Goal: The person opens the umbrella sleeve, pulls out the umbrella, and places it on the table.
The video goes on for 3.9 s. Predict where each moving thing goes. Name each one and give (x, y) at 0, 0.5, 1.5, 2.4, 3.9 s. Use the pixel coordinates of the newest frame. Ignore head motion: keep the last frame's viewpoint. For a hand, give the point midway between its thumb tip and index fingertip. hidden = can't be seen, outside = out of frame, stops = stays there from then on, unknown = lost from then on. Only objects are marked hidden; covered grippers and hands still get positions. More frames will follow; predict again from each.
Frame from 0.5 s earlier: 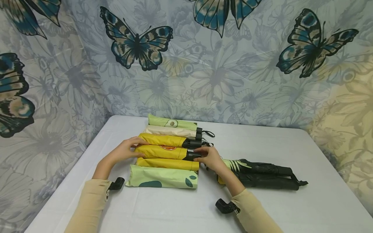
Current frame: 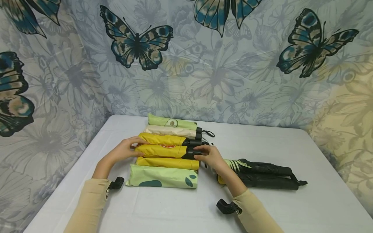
black and green folding umbrella: (192, 153) (194, 151) (200, 149) (208, 150) (228, 149)
right hand: (199, 153) (205, 150) (218, 145) (229, 144) (265, 141)

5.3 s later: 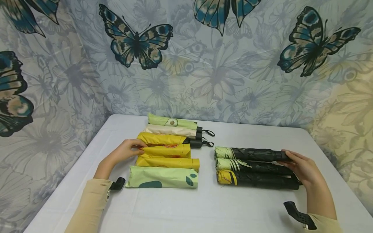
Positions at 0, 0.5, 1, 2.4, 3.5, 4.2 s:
left hand: (150, 151) (151, 151) (151, 151) (149, 135) stops

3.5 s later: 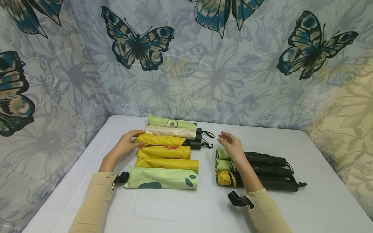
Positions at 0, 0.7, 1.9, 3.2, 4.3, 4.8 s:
black and green folding umbrella: (193, 144) (193, 144) (193, 144) (195, 142) (202, 141) (205, 140)
right hand: (224, 135) (207, 141) (201, 146) (208, 139) (220, 137) (225, 135)

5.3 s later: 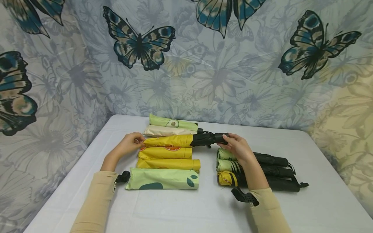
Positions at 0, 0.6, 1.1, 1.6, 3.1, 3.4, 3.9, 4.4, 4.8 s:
right hand: (231, 134) (232, 135) (232, 136) (234, 136) (235, 137) (236, 137) (235, 137) (235, 137) (240, 136)

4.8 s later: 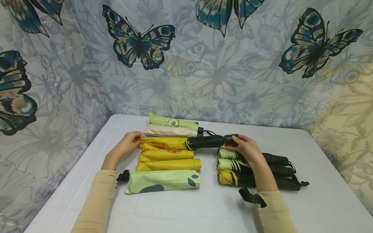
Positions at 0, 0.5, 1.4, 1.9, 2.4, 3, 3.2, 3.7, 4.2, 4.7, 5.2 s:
black and green folding umbrella: (212, 142) (222, 142) (239, 137) (254, 142) (254, 145) stops
left hand: (148, 143) (148, 140) (152, 141) (152, 141) (152, 142) (153, 142) (153, 142) (154, 137) (151, 128) (154, 127) (156, 129)
right hand: (241, 135) (259, 133) (280, 133) (294, 137) (296, 142) (296, 150) (295, 148) (285, 137) (253, 129) (224, 130) (210, 136)

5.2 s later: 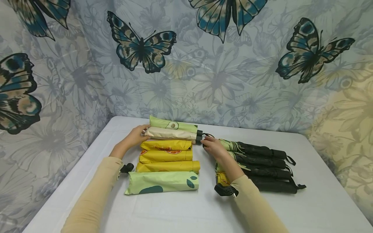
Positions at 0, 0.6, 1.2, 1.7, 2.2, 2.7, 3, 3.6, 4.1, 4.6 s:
black and yellow folding umbrella: (199, 140) (199, 140) (198, 138) (199, 139) (200, 138) (204, 136) (205, 135) (210, 135) (214, 134) (219, 134)
left hand: (156, 131) (155, 133) (155, 133) (155, 134) (154, 135) (153, 138) stops
right hand: (209, 139) (209, 139) (207, 138) (206, 138) (208, 137) (216, 134) (220, 133) (230, 131) (236, 130) (248, 129)

